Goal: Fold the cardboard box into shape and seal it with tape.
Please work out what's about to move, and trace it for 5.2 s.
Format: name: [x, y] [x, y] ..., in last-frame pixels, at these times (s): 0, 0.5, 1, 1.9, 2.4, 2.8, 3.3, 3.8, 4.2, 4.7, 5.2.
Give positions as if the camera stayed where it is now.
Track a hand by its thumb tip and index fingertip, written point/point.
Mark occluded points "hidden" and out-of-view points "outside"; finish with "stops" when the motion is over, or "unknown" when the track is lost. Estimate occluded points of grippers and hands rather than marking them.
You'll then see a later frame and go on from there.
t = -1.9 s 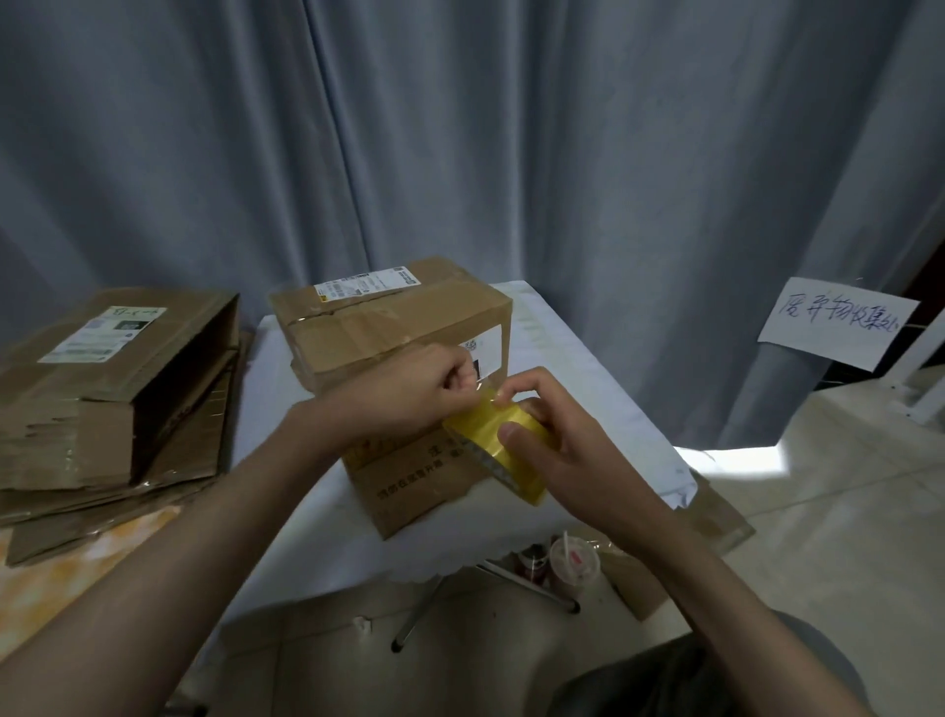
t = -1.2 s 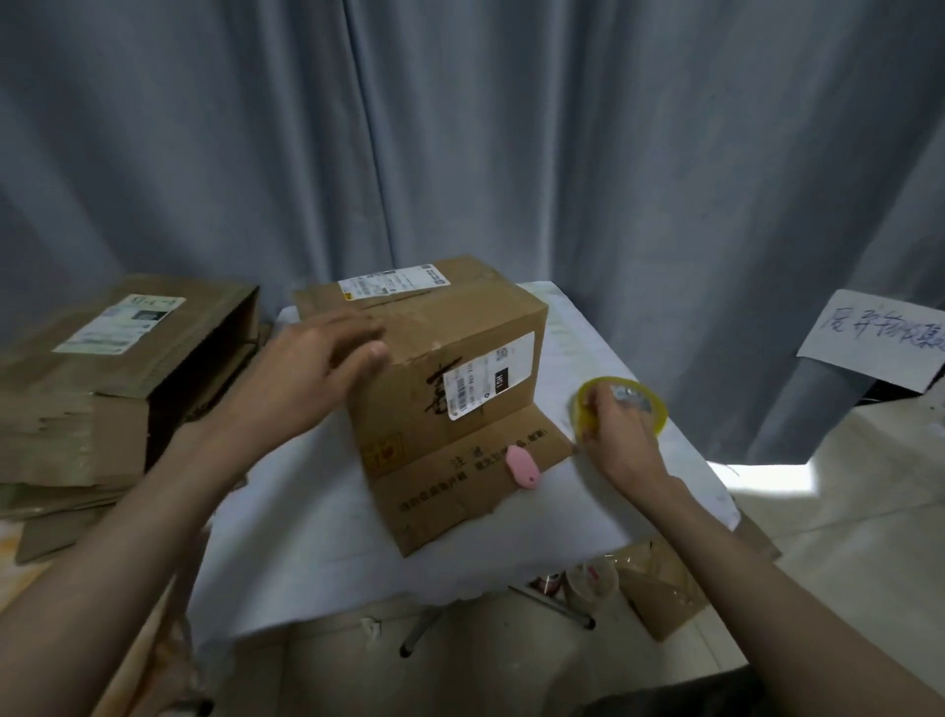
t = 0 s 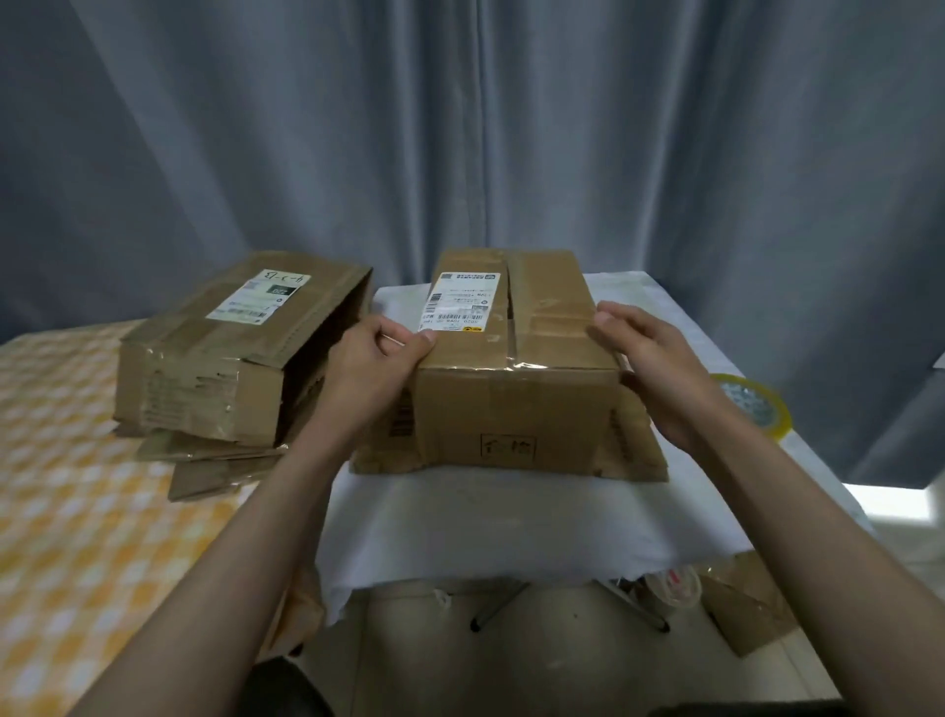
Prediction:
large brown cardboard box: [511, 362] [508, 368] [510, 364] [512, 367] [508, 366] [507, 365] [520, 356] [520, 357] [515, 356] [503, 327] [524, 200]
small pink cutter: [665, 421] [665, 421] [665, 421] [665, 421] hidden hidden hidden [663, 398] stops
left hand: [431, 329]/[415, 343] [453, 382]/[436, 360] [466, 382]/[458, 359] [518, 366]/[526, 329] [408, 380]/[407, 341] [417, 377]/[405, 349] [501, 350]/[494, 299] [507, 372]/[502, 323] [509, 364]/[519, 331] [448, 289]/[433, 278] [459, 246]/[418, 192]
right hand: [592, 313]/[588, 302] [594, 385]/[592, 362] [592, 381]/[600, 359] [614, 384]/[616, 386] [612, 379]/[615, 387] [618, 388]/[615, 397] [643, 379]/[639, 416] [645, 419]/[638, 428] [590, 330]/[584, 316] [574, 291]/[571, 285] [611, 276]/[628, 200]

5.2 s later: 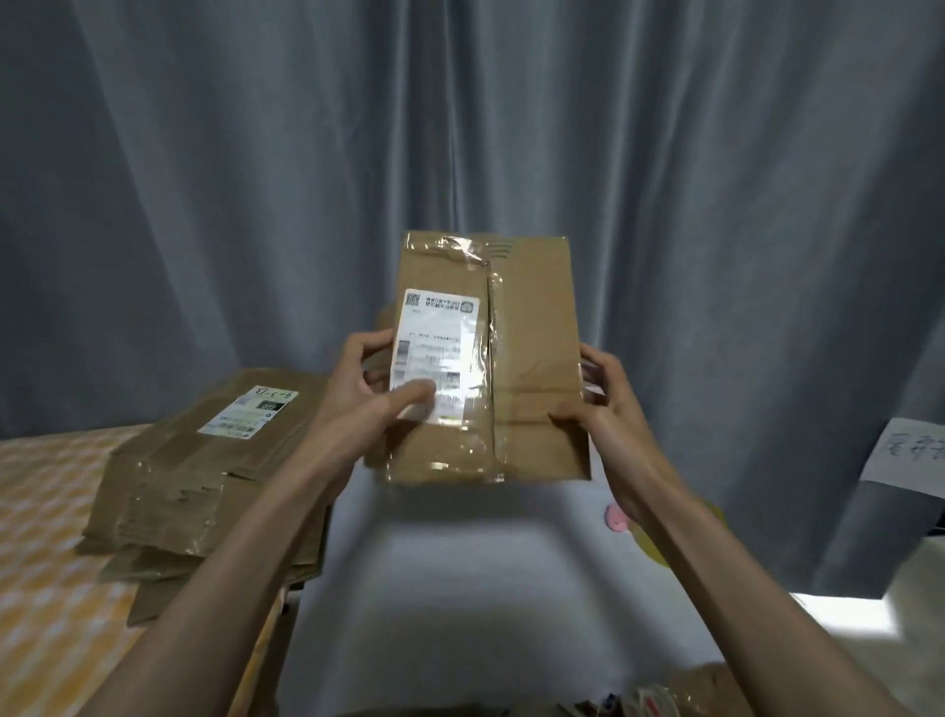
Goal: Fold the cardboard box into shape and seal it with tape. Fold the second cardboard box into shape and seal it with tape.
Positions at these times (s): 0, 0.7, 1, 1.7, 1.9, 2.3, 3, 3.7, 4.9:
large brown cardboard box: [484, 358] [491, 432] [492, 483] [492, 471] [506, 437] [556, 400] [572, 387] stops
narrow brown cardboard box: [214, 455] [214, 455] [214, 455] [214, 455] [214, 455] [214, 455] [214, 455] [253, 455] [388, 400]
left hand: [434, 386]/[403, 341] [426, 483]/[410, 451] [425, 453]/[374, 406] [495, 497]/[469, 401] [507, 454]/[477, 378] [551, 383]/[530, 354] [571, 367]/[543, 345] [270, 423]/[261, 425] [361, 361]/[337, 364]
right hand: [556, 409]/[566, 351] [573, 463]/[551, 430] [568, 445]/[580, 416] [510, 502]/[531, 406] [523, 458]/[541, 383] [581, 411]/[589, 361] [602, 357]/[606, 355] [402, 418]/[401, 429] [436, 367]/[439, 369]

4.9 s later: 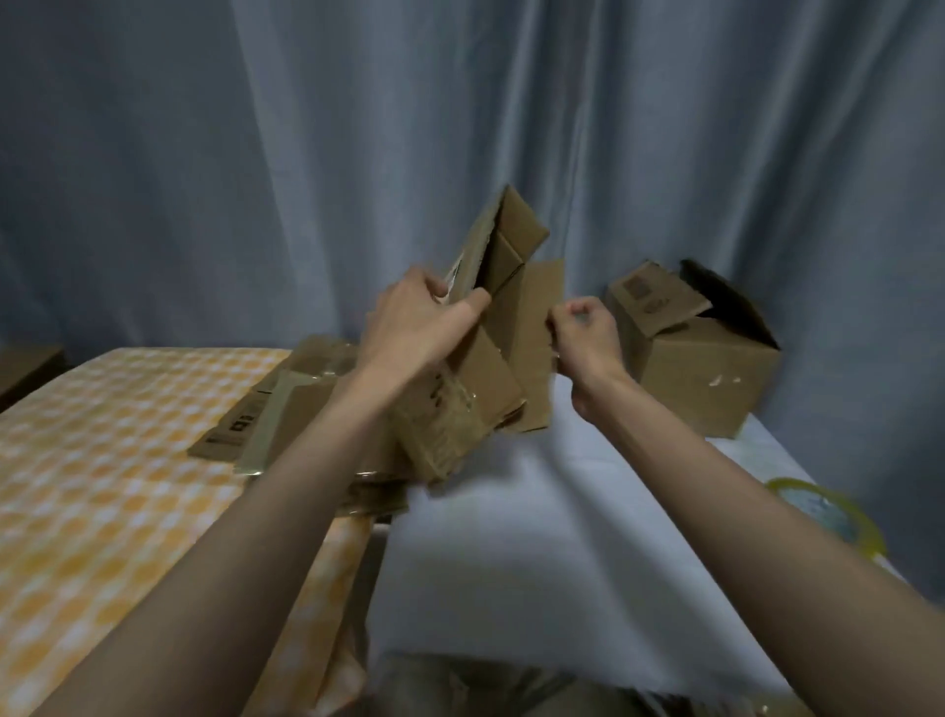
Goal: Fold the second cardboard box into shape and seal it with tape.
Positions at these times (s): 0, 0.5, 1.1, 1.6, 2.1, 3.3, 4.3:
narrow brown cardboard box: [480, 347] [567, 454] [545, 447] [543, 447] [538, 444] [526, 462] [519, 478]
left hand: [482, 291]/[450, 294] [577, 375]/[553, 395] [507, 395]/[515, 410] [506, 397]/[490, 407] [500, 402]/[483, 363] [562, 483]/[521, 393] [582, 461]/[540, 382]
right hand: [553, 310]/[557, 312] [643, 385]/[641, 392] [624, 391]/[617, 398] [637, 389]/[628, 402] [632, 401]/[619, 415] [614, 406]/[610, 413] [585, 493]/[614, 392]

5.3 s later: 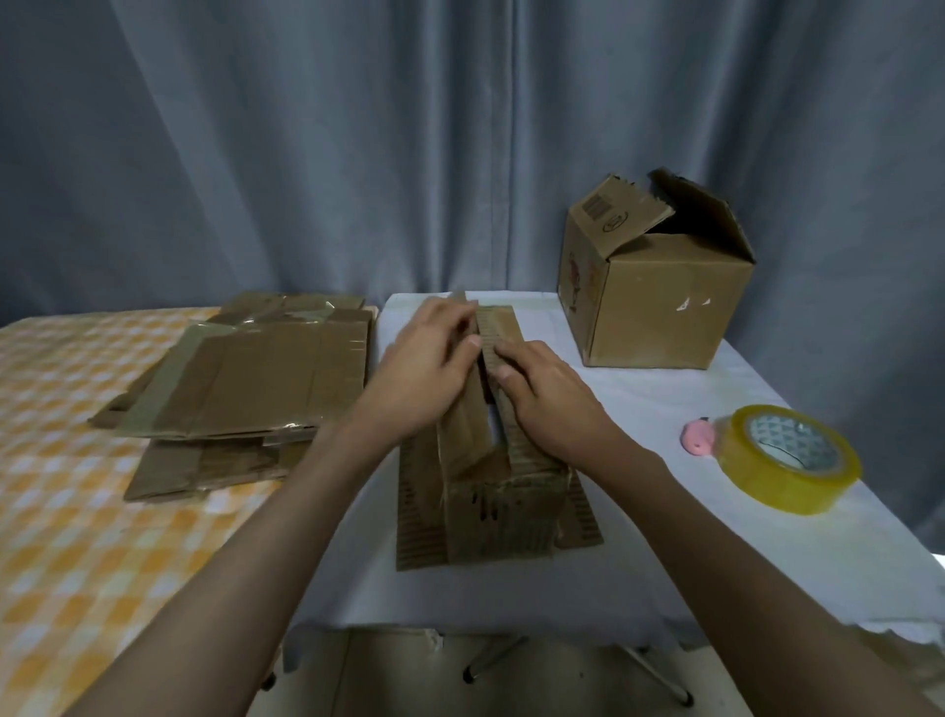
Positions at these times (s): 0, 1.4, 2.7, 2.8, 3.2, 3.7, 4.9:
narrow brown cardboard box: [495, 441] [523, 460] [509, 464] [506, 465] [510, 467] [503, 471] [494, 458]
yellow tape roll: [787, 457] [787, 457] [544, 316] [535, 316] [523, 328] [499, 319] [515, 334]
left hand: [477, 335]/[478, 304] [550, 469]/[541, 361] [493, 342]/[498, 317] [482, 326]/[497, 276] [498, 320]/[504, 310] [450, 262]/[458, 263] [406, 278]/[405, 278]
right hand: [499, 365]/[493, 343] [682, 398]/[693, 372] [548, 360]/[557, 315] [545, 362]/[551, 318] [540, 367]/[541, 312] [497, 356]/[528, 338] [533, 361]/[537, 296]

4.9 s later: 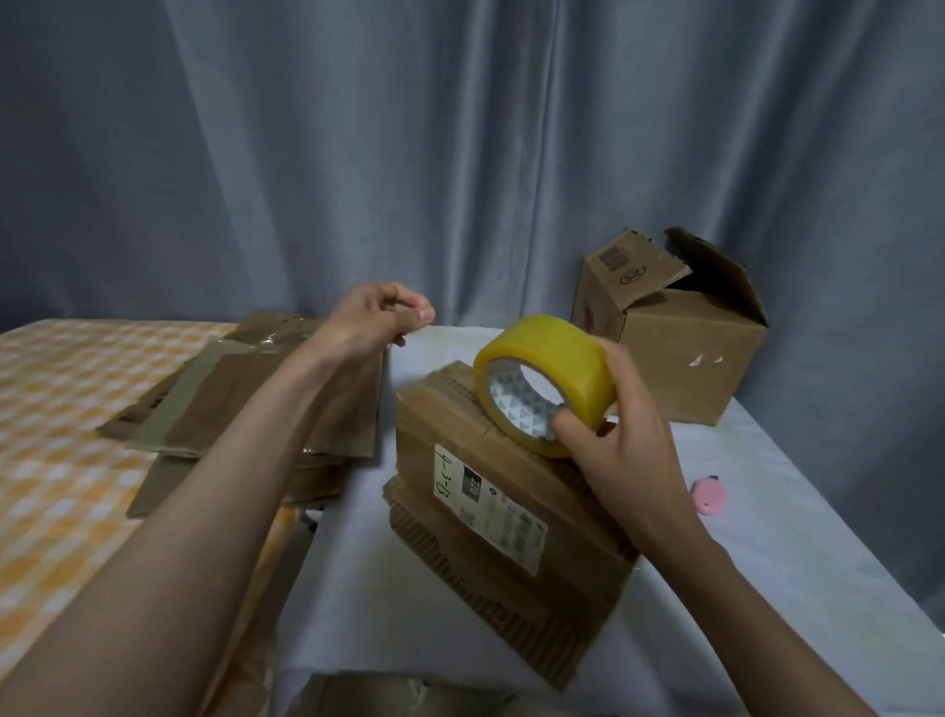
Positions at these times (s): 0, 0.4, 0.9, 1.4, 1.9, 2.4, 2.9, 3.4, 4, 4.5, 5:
narrow brown cardboard box: [509, 506] [509, 506] [510, 505] [511, 506] [509, 517] [507, 523] [515, 521] [509, 500] [520, 507] [538, 518] [554, 526]
yellow tape roll: [543, 384] [524, 372] [521, 374] [528, 369] [523, 374] [524, 379] [586, 402] [565, 378] [683, 453] [757, 566] [714, 596]
left hand: [431, 316]/[431, 316] [420, 349]/[422, 348] [413, 377]/[431, 376] [423, 362]/[447, 362] [426, 398]/[481, 374] [453, 417]/[470, 371] [451, 413]/[482, 378] [467, 414]/[494, 371] [469, 422]/[495, 387] [473, 417]/[502, 389] [507, 429]/[521, 385]
right hand: [556, 410]/[564, 348] [532, 398]/[557, 363] [537, 378]/[555, 317] [522, 412]/[560, 368] [529, 392]/[545, 360] [521, 409]/[547, 387] [590, 411]/[605, 388] [570, 402]/[591, 381] [689, 436]/[705, 426] [726, 532]/[749, 517] [694, 584]/[711, 552]

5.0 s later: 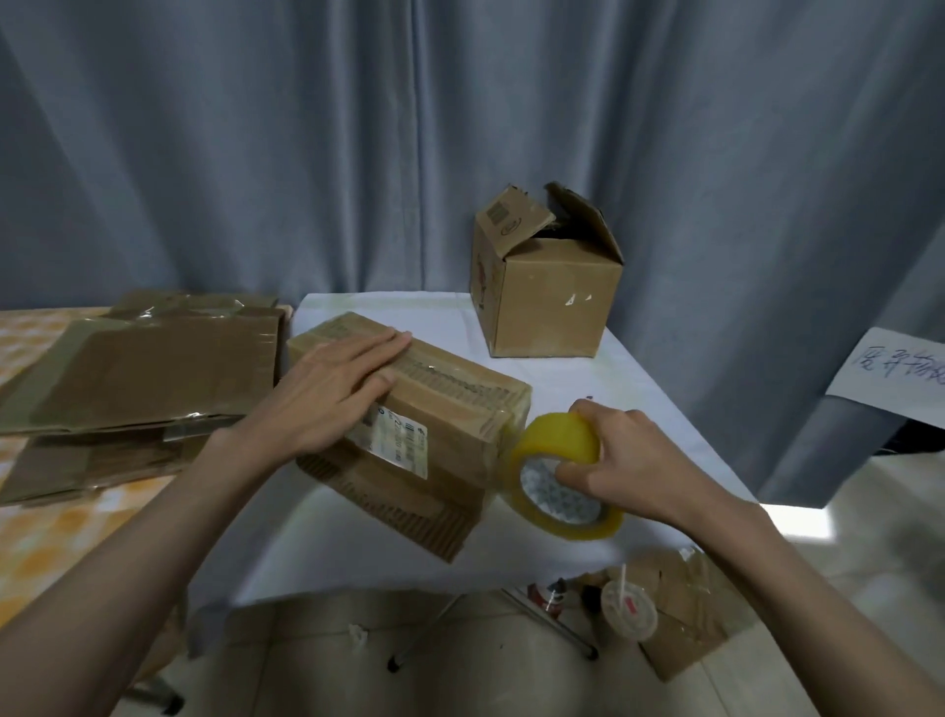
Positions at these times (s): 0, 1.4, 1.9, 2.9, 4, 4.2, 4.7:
narrow brown cardboard box: [413, 426] [416, 354] [411, 352] [405, 349] [410, 353] stops
yellow tape roll: [564, 475] [448, 457] [449, 455] [447, 456] [449, 456] [449, 459] [490, 457]
small pink cutter: hidden hidden [559, 402] [473, 380] [449, 393] [451, 396] [502, 398]
left hand: [389, 365]/[406, 329] [460, 404]/[432, 339] [458, 405]/[430, 337] [461, 407]/[429, 339] [444, 368]/[425, 356] [448, 376]/[429, 362] [447, 380]/[453, 327]
right hand: [549, 468]/[566, 445] [534, 394]/[534, 416] [565, 409]/[564, 405] [477, 383]/[462, 380] [434, 398]/[439, 398] [435, 399]/[439, 397] [494, 407]/[490, 401]

